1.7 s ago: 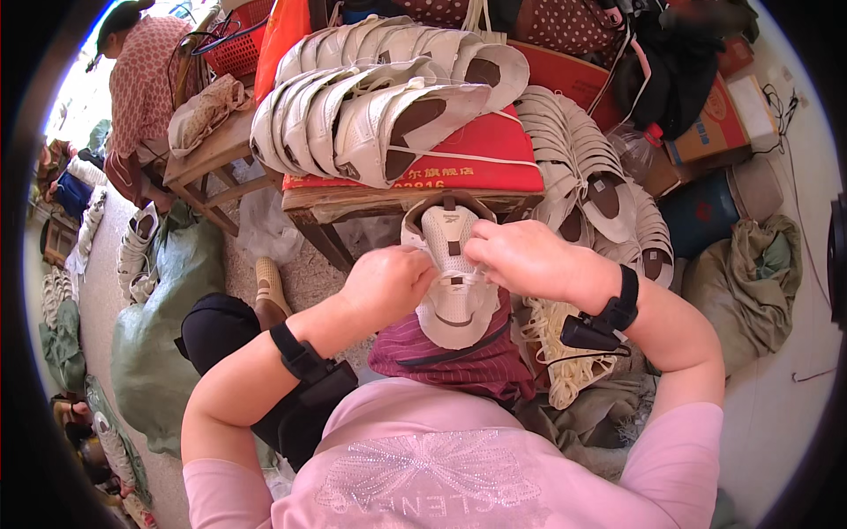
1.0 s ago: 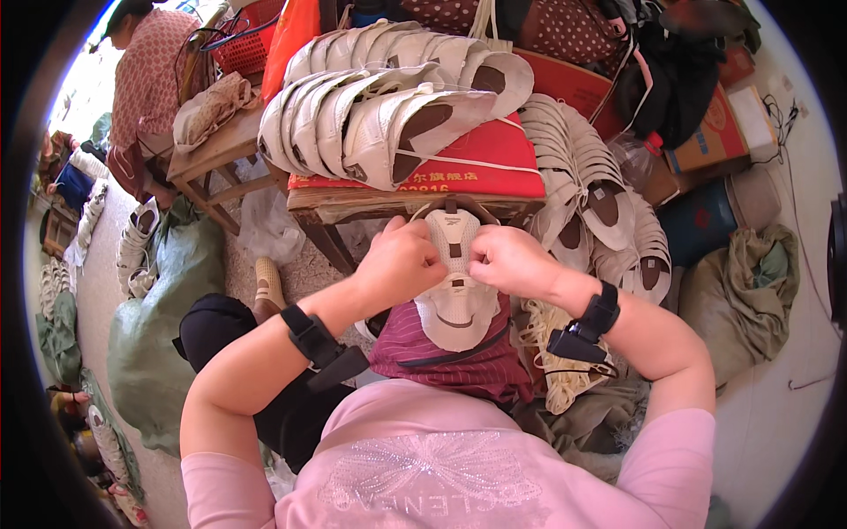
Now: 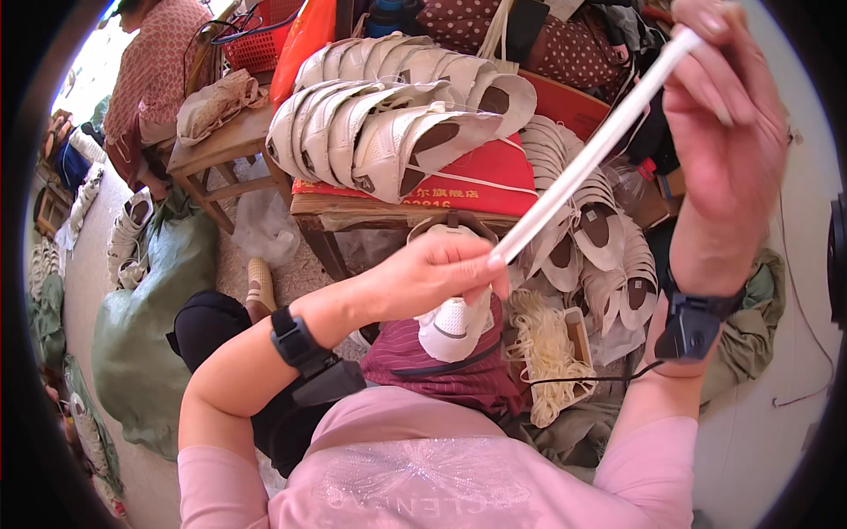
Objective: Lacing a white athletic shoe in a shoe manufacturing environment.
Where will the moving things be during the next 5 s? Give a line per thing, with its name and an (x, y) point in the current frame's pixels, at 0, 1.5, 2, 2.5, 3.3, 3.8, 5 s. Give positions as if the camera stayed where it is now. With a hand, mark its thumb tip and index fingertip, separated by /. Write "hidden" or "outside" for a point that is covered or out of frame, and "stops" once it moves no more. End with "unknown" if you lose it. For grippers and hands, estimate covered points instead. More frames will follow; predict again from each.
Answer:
white shoelace: (562, 189) (447, 276) (449, 286) (447, 286) (456, 294) (466, 297) (450, 291)
left hand: (508, 270)/(510, 300) (246, 182)/(263, 177) (173, 194)/(181, 186) (381, 259)/(396, 264) (422, 308)/(427, 300) (425, 310)/(429, 303) (418, 300)/(414, 286)
right hand: (777, 55)/(744, 23) (571, 235)/(575, 268) (670, 226)/(668, 227) (502, 265)/(495, 272) (511, 267)/(503, 278) (596, 232)/(588, 236) (486, 289)/(488, 295)

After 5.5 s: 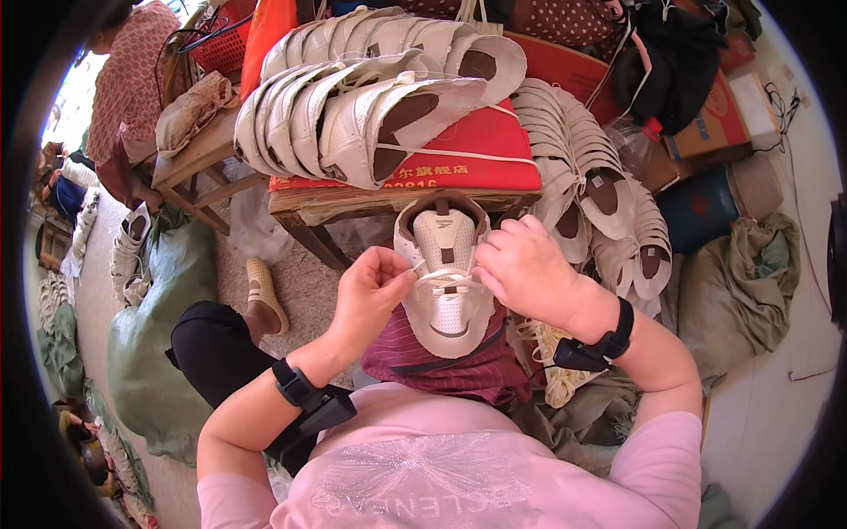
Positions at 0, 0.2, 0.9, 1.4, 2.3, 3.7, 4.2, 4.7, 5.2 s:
white athletic shoe upper: (445, 279) (445, 280) (447, 279) (446, 278) (452, 274) (463, 270) (463, 271) (465, 270) (458, 279)
white shoelace: (445, 276) (445, 276) (453, 279) (448, 283) (435, 272) (430, 273) (425, 278) (439, 272) (451, 270)
left hand: (411, 275)/(404, 266) (413, 271)/(407, 273) (418, 267)/(421, 249) (419, 271)/(414, 257) (396, 221)/(406, 241) (400, 271)/(408, 265) (396, 276)/(396, 272) (425, 262)/(422, 251) (426, 258)/(424, 253)
right hand: (483, 272)/(490, 264) (481, 273)/(489, 264) (492, 266)/(483, 241) (471, 259)/(476, 256) (477, 247)/(471, 239) (445, 249)/(432, 230) (447, 256)/(446, 248) (326, 140)/(328, 130) (465, 267)/(466, 258)

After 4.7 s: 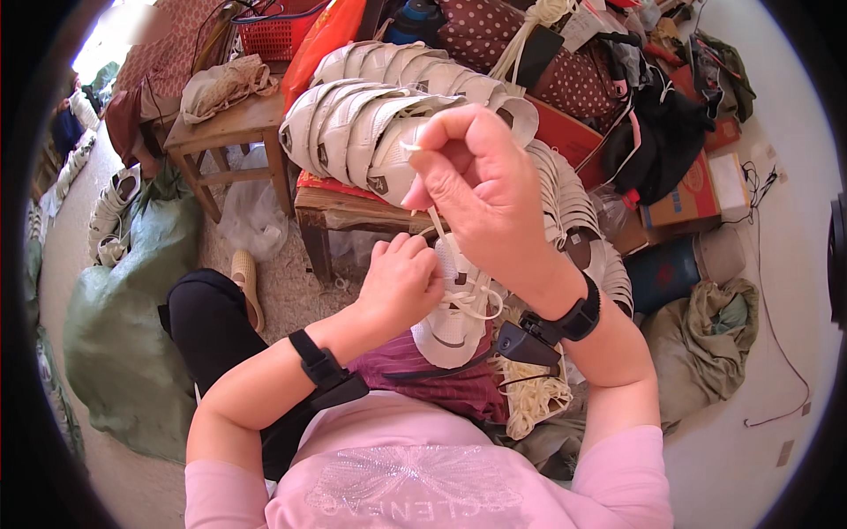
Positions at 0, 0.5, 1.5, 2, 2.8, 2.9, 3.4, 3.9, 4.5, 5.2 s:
white shoelace: (463, 284) (455, 291) (451, 289) (446, 286) (448, 291) (445, 289) (461, 287) (465, 291) (459, 292) (443, 280)
left hand: (433, 281)/(433, 270) (433, 278)/(434, 273) (438, 276)/(436, 270) (416, 280)/(415, 275) (416, 306)/(413, 300) (409, 292)/(405, 292) (422, 296)/(426, 281) (426, 267)/(430, 251) (433, 260)/(430, 248) (306, 216)/(307, 206)
right hand: (426, 154)/(428, 146) (468, 290)/(471, 283) (469, 286)/(475, 272) (478, 282)/(483, 273) (474, 283)/(483, 267) (470, 288)/(477, 272) (563, 263)/(566, 258) (537, 274)/(542, 269) (491, 297)/(489, 301) (467, 286)/(471, 275)

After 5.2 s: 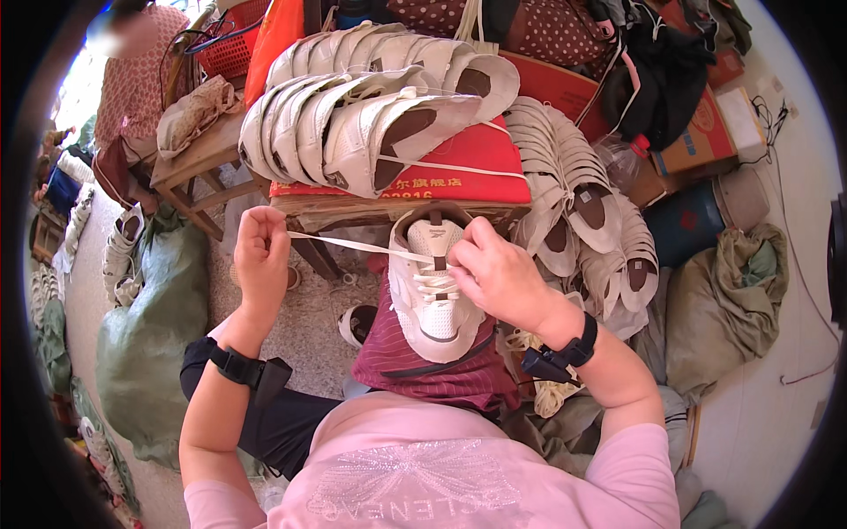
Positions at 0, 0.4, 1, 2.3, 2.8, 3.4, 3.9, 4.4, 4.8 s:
left hand: (281, 226)/(279, 217) (284, 235)/(281, 224) (298, 271)/(301, 265) (251, 218)/(252, 202) (231, 254)/(231, 243) (182, 227)/(184, 213) (380, 269)/(376, 255) (384, 251)/(382, 251) (395, 239)/(397, 233)
right hand: (456, 271)/(459, 258) (461, 254)/(450, 257) (455, 275)/(458, 261) (453, 267)/(454, 246) (580, 227)/(569, 215) (642, 229)/(637, 214) (534, 239)/(523, 240) (475, 266)/(472, 279) (473, 276)/(477, 275)

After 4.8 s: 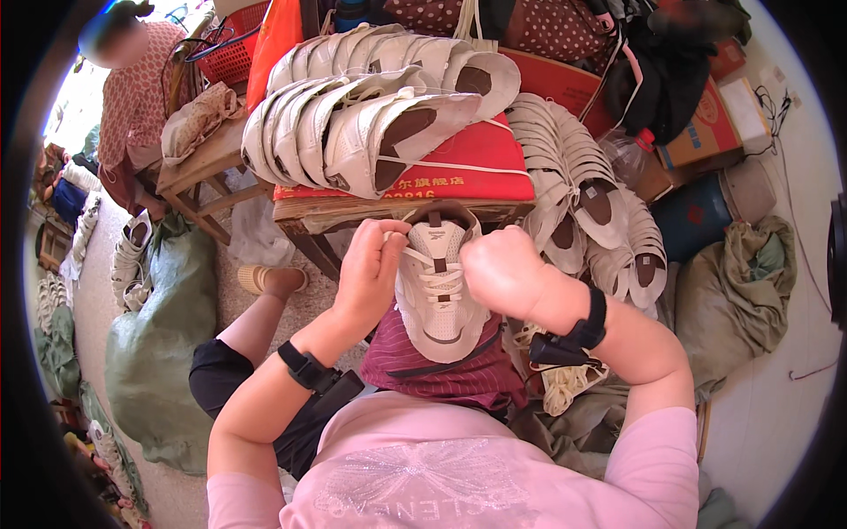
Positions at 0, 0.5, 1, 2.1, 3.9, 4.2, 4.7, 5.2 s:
white shoelace: (439, 272) (438, 274) (438, 273) (442, 278) (421, 273) (431, 280) (430, 269) (409, 274)
left hand: (397, 239)/(399, 233) (397, 278)/(393, 289) (397, 268)/(398, 285) (411, 266)/(406, 286) (429, 199)/(442, 201) (451, 259)/(452, 258) (369, 206)/(395, 226) (370, 216)/(394, 218)
right hand: (477, 274)/(481, 273) (469, 260)/(477, 258) (473, 264)/(480, 262) (476, 264)/(470, 251) (436, 265)/(436, 260) (441, 240)/(438, 237) (482, 223)/(472, 222) (420, 273)/(420, 265)

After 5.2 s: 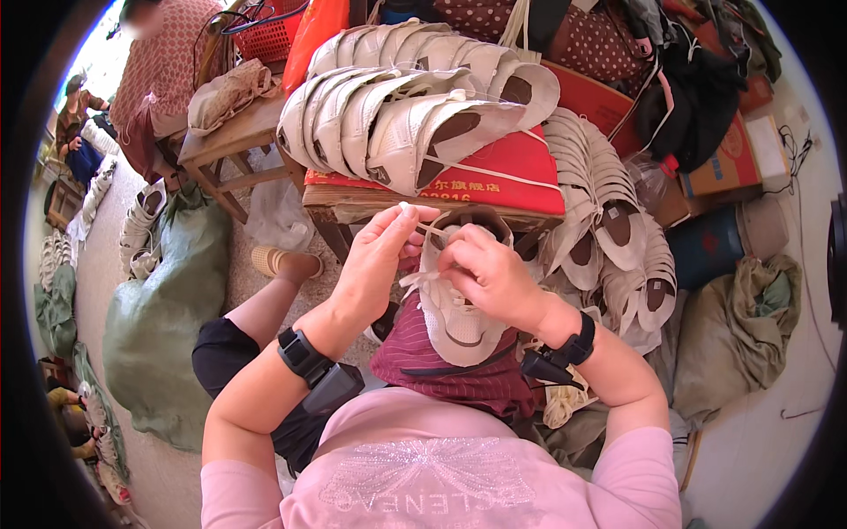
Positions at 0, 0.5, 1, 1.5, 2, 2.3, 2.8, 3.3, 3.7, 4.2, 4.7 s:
white shoelace: (441, 274) (461, 264) (468, 269) (466, 274) (466, 275) (472, 275) (470, 274) (470, 273) (458, 278) (462, 278) (468, 275)
white shoe upper with brown lining: (383, 324) (383, 324) (383, 324) (383, 324) (383, 324) (383, 324) (383, 324) (383, 324) (383, 324) (388, 324) (358, 302)
left hand: (408, 211)/(431, 217) (326, 190)/(343, 196) (351, 207)/(378, 206) (407, 239)/(420, 246) (424, 263)/(422, 263) (432, 256)/(419, 257) (433, 253)/(415, 256) (428, 251)/(422, 256) (380, 286)/(377, 283) (369, 334)/(375, 333) (341, 318)/(335, 315)
right hand: (451, 274)/(452, 266) (501, 252)/(502, 247) (598, 198)/(586, 186) (518, 257)/(514, 255) (505, 258)/(503, 246) (509, 258)/(502, 240) (504, 255)/(502, 246) (465, 227)/(461, 219) (471, 232)/(468, 229) (488, 211)/(489, 214) (513, 190)/(503, 190)

